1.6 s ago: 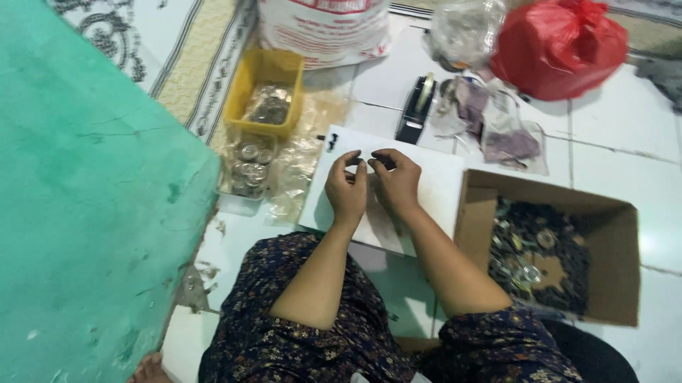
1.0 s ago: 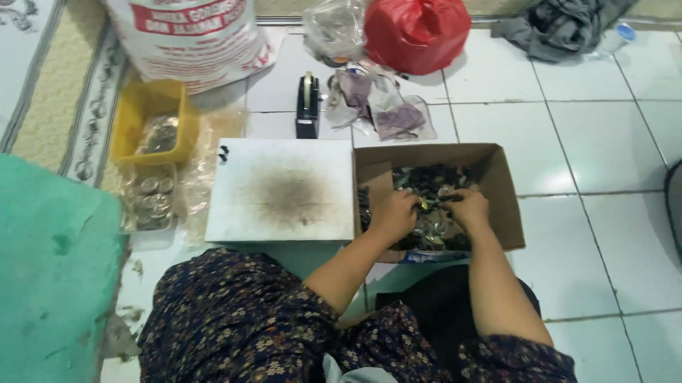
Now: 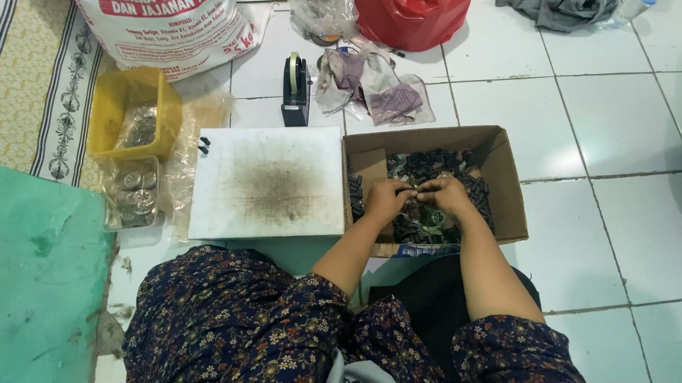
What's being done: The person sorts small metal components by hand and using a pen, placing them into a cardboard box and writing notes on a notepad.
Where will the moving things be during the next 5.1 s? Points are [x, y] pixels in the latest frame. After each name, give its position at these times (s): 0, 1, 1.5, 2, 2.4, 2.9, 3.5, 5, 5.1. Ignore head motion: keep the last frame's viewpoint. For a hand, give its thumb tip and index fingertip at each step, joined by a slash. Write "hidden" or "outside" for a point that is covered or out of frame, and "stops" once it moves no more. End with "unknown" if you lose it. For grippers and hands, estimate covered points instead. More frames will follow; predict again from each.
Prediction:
small black metal part: [415, 189] [412, 182] [387, 184] [326, 203] [310, 208] [307, 212] [315, 215] [305, 211] [301, 211]
left hand: [409, 191]/[408, 187] [405, 180]/[405, 177] [384, 181]/[382, 172] [327, 207]/[323, 196] [316, 216]/[308, 197] [312, 216]/[304, 193] [313, 221]/[309, 197] [308, 218]/[302, 209] [305, 217]/[298, 209]
right hand: [418, 199]/[420, 190] [415, 182]/[415, 181] [386, 186]/[384, 185] [332, 209]/[328, 199] [324, 198]/[324, 190] [313, 207]/[311, 201] [320, 210]/[320, 208] [306, 210]/[310, 206] [303, 211]/[305, 206]

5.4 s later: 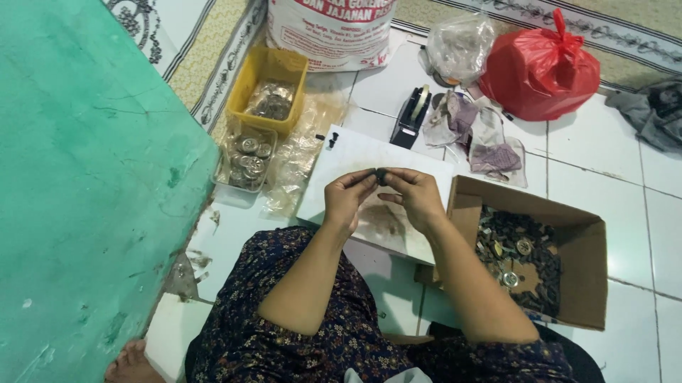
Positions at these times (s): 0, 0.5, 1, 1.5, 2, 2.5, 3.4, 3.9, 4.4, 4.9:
small black metal part: [380, 174] [332, 150] [326, 137] stops
small black metal part: hidden hidden hidden hidden hidden hidden hidden hidden [473, 233] [415, 233]
left hand: [377, 179]/[371, 172] [320, 150]/[315, 142] [315, 140]/[312, 131] [429, 173]/[431, 158] [474, 228]/[478, 223] [469, 218]/[469, 217] [471, 228]/[472, 221] [484, 213]/[478, 208] [480, 232]/[469, 224] [417, 233]/[412, 223]
right hand: [384, 178]/[383, 173] [332, 157]/[337, 149] [326, 143]/[331, 132] [461, 172]/[470, 164] [500, 241]/[505, 234] [486, 238]/[480, 235] [485, 237]/[486, 232] [492, 239]/[489, 231] [480, 240]/[481, 243] [485, 228]/[491, 219]

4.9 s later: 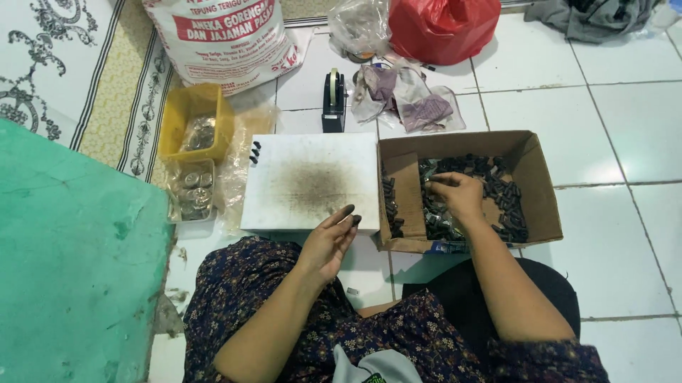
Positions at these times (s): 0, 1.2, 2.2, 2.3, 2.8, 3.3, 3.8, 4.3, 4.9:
small black metal part: [353, 218] [355, 224] [348, 220] [334, 209] [264, 185] [254, 177] hidden hidden hidden
left hand: [351, 219]/[351, 210] [349, 221]/[354, 217] [344, 219]/[348, 217] [328, 209]/[333, 207] [245, 188]/[252, 187] [230, 180]/[238, 180] [236, 174]/[243, 172] [392, 214]/[397, 203] [422, 202]/[429, 195]
right hand: [427, 189]/[431, 179] [359, 225]/[350, 220] [353, 223]/[351, 215] [341, 214]/[340, 205] [267, 191]/[270, 183] [258, 180]/[260, 177] [294, 177]/[293, 170] [457, 194]/[458, 186] [431, 204]/[429, 196]

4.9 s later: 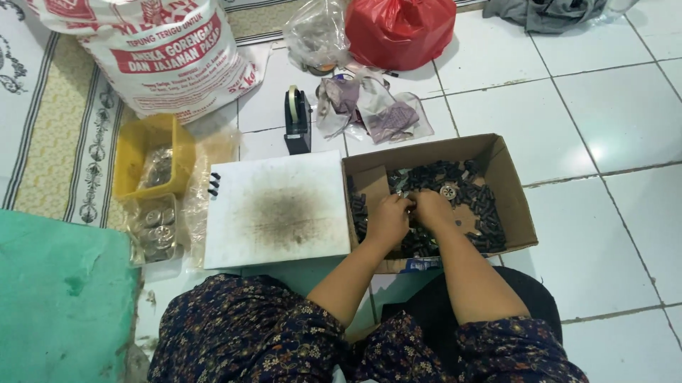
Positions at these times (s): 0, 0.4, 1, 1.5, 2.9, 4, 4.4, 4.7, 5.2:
small black metal part: hidden hidden [411, 188] [417, 198] [312, 245] [227, 223] [215, 209] [216, 205] [211, 202]
left hand: [403, 212]/[410, 205] [405, 206]/[407, 193] [407, 191]/[403, 185] [416, 207]/[401, 194] [319, 249]/[308, 237] [228, 228]/[223, 222] [208, 222]/[198, 213] [213, 220]/[205, 210] [211, 215]/[198, 205]
right hand: [414, 211]/[412, 201] [416, 196]/[421, 188] [415, 193]/[417, 189] [424, 187]/[423, 187] [326, 246]/[328, 237] [237, 228]/[244, 215] [224, 212]/[223, 205] [225, 210]/[223, 201] [265, 208]/[261, 197]

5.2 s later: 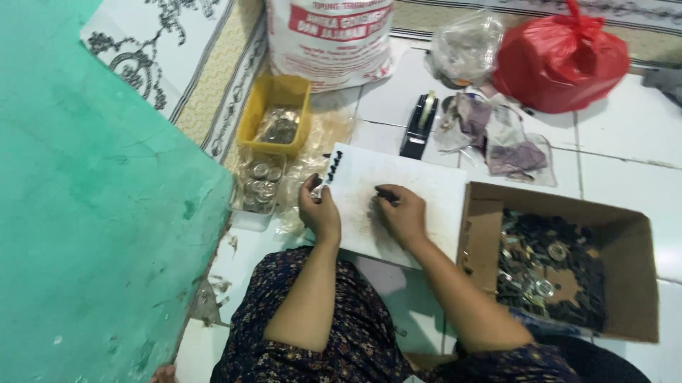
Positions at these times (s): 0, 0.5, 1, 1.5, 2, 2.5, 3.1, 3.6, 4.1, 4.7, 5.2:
small black metal part: hidden hidden hidden hidden hidden hidden hidden hidden [517, 268] [442, 267] [454, 269]
left hand: [325, 188]/[316, 175] [469, 234]/[476, 224] [499, 262]/[505, 248] [498, 260]/[503, 243] [498, 259]/[504, 246] [508, 255]/[516, 243] [506, 243]/[506, 236] [514, 249]/[509, 240] [515, 275]/[504, 255] [436, 265]/[433, 254] [444, 268]/[438, 255]
right hand: [378, 200]/[378, 189] [549, 260]/[554, 251] [537, 256]/[538, 255] [517, 257]/[513, 244] [518, 256]/[514, 248] [515, 249]/[515, 248] [527, 264]/[524, 267] [540, 268]/[537, 269] [522, 262]/[526, 260] [480, 262]/[482, 251] [454, 269]/[457, 258]

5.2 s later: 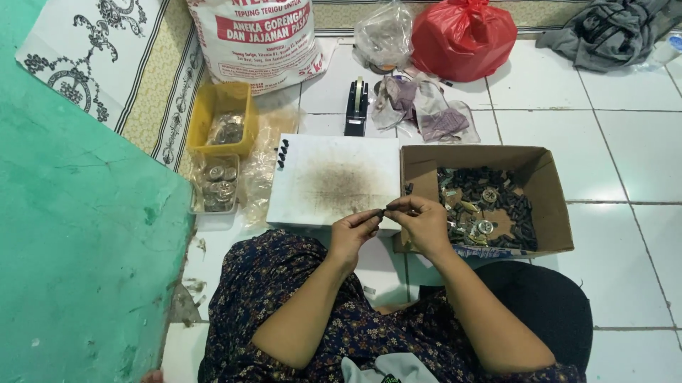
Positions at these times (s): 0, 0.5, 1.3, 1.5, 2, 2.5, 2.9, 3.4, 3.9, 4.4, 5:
small black metal part: [383, 213] [379, 217] [380, 220] [374, 213] [315, 190] [277, 174] [278, 175] [274, 172] stops
left hand: [381, 219]/[377, 211] [376, 220]/[374, 216] [377, 222]/[376, 218] [372, 216]/[370, 212] [312, 194]/[311, 192] [267, 182]/[267, 175] [268, 184]/[267, 177] [277, 173]/[270, 174] [445, 194]/[448, 188] [447, 215]/[446, 215] [449, 211]/[446, 217]
right hand: [388, 217]/[389, 207] [387, 222]/[384, 213] [382, 223]/[381, 215] [380, 217]/[380, 208] [318, 196]/[322, 187] [279, 178]/[282, 175] [283, 179]/[284, 175] [339, 195]/[338, 187] [482, 203]/[485, 196] [474, 211]/[477, 215] [469, 206]/[472, 206]

